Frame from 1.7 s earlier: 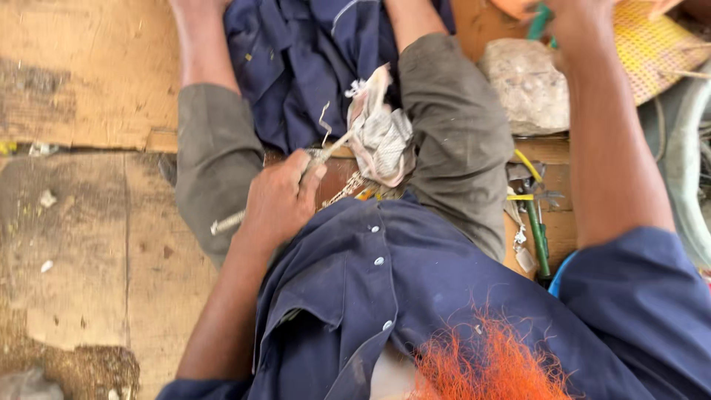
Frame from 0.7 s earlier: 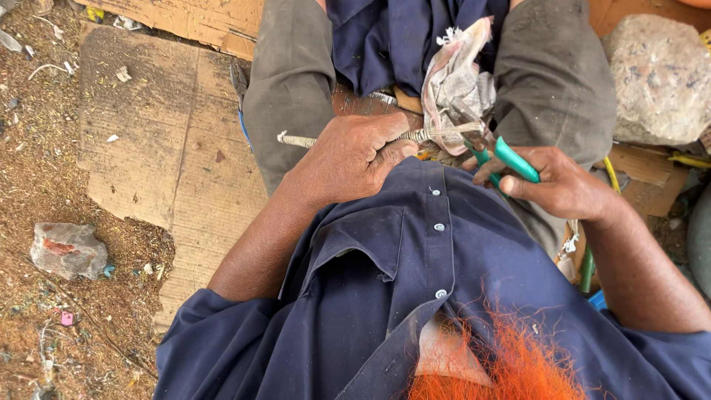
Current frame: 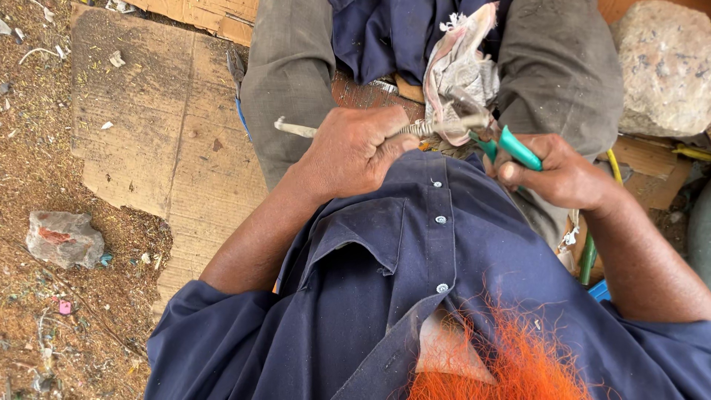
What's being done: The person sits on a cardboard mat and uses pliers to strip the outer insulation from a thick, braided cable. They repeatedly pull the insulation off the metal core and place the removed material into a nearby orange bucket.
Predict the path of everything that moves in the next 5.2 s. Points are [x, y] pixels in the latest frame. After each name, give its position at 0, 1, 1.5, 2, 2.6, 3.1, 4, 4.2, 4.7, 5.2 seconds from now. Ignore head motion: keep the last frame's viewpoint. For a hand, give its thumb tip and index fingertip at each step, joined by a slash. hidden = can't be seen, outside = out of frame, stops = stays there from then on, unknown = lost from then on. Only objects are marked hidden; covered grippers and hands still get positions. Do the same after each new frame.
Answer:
green-handled pliers: [497, 137] [488, 126] [537, 106] [490, 151] [500, 130] [562, 113] outside outside [534, 93] [487, 142]
thick braided cable: [378, 132] [361, 109] [365, 110] [361, 92] [371, 114] [354, 102] [387, 108] [376, 115] [394, 118] [389, 122]
left hand: [419, 144]/[394, 138] [412, 109]/[388, 110] [420, 113]/[396, 111] [398, 87]/[377, 93] [423, 123]/[403, 119] [397, 101]/[387, 98] [412, 107]/[413, 104] [409, 119]/[418, 109] [414, 119]/[428, 95] [416, 127]/[422, 96]
right hand: [501, 174]/[503, 181] [485, 163]/[499, 157] [534, 146]/[560, 150] [494, 187]/[507, 183] [497, 155]/[520, 153] [564, 160]/[583, 155] outside outside [520, 127]/[519, 130] [476, 180]/[473, 156]

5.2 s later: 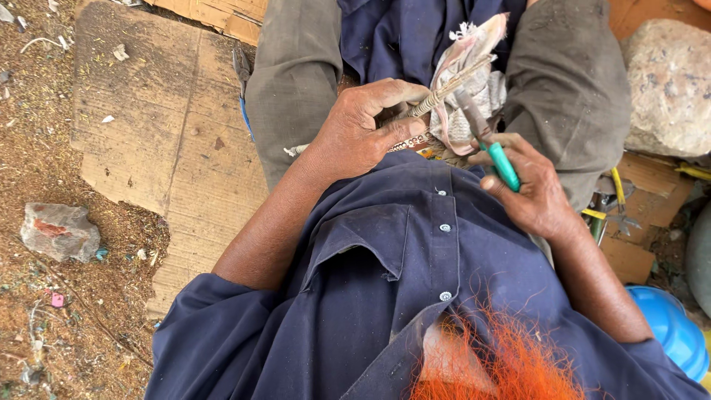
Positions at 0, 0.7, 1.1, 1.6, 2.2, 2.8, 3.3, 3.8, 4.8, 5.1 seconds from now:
green-handled pliers: [490, 144] [483, 146] [482, 148] [486, 157] [479, 133] [464, 127] [528, 124] [498, 143] [521, 147] [519, 149]
thick braided cable: [394, 120] [409, 133] [415, 129] [404, 134] [381, 92] [372, 88] [366, 106] [359, 126] [374, 132] [380, 137]
left hand: [422, 127]/[430, 95] [436, 134]/[440, 108] [431, 127]/[444, 125] [435, 127]/[424, 138] [408, 94]/[412, 76] [402, 98]/[402, 82] [416, 126]/[407, 112] [410, 154]/[394, 139] [410, 161]/[417, 126] [412, 160]/[418, 130]
right hand: [477, 182]/[475, 158] [474, 181]/[476, 158] [473, 182]/[477, 164] [482, 193]/[487, 180] [469, 178]/[479, 184] [481, 143]/[462, 165] [525, 162]/[535, 131] [544, 170]/[526, 142] [528, 176]/[543, 152] [524, 181]/[539, 156]

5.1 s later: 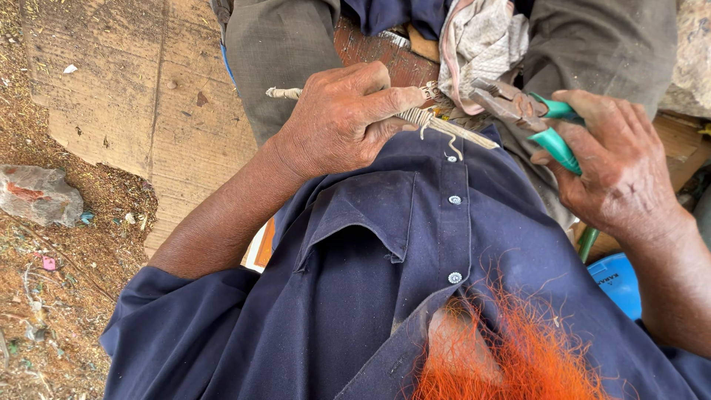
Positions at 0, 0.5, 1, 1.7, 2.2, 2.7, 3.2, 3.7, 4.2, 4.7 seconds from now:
green-handled pliers: [535, 120] [538, 128] [514, 127] [503, 121] [488, 110] [494, 115] [481, 96] [480, 99] [479, 101] [492, 99]
thick braided cable: [380, 108] [386, 110] [387, 109] [387, 113] [396, 82] [387, 76] [404, 76] [402, 82] [411, 69] [419, 60]
left hand: [415, 134]/[423, 100] [410, 126]/[423, 100] [421, 124]/[425, 98] [425, 113]/[422, 113] [420, 74]/[410, 68] [406, 60]/[410, 76] [425, 67]/[415, 84] [410, 65]/[416, 94] [420, 69]/[417, 61] [435, 60]/[433, 50]
right hand: [537, 155]/[558, 128] [530, 169]/[544, 129] [523, 168]/[529, 132] [512, 161]/[526, 129] [479, 159]/[495, 141] [488, 159]/[493, 141] [484, 140]/[495, 112] [480, 136]/[501, 126] [476, 151]/[489, 144] [487, 147]/[496, 152]

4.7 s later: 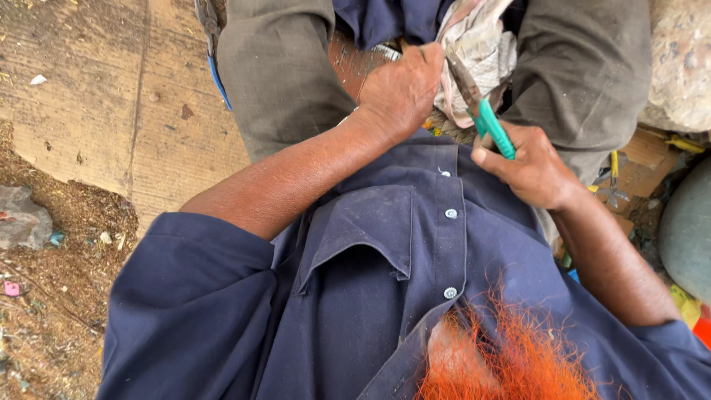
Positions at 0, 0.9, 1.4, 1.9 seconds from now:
green-handled pliers: [480, 107] [540, 150] [487, 129] [464, 101]
thick braided cable: [409, 69] [360, 120] [379, 65] [370, 40]
left hand: [425, 69]/[423, 59] [411, 153]/[385, 128] [418, 57]/[398, 68] [408, 25]/[384, 37]
right hand: [476, 153]/[484, 158] [579, 204]/[562, 173] [484, 187]/[492, 190] [463, 148]/[480, 150]

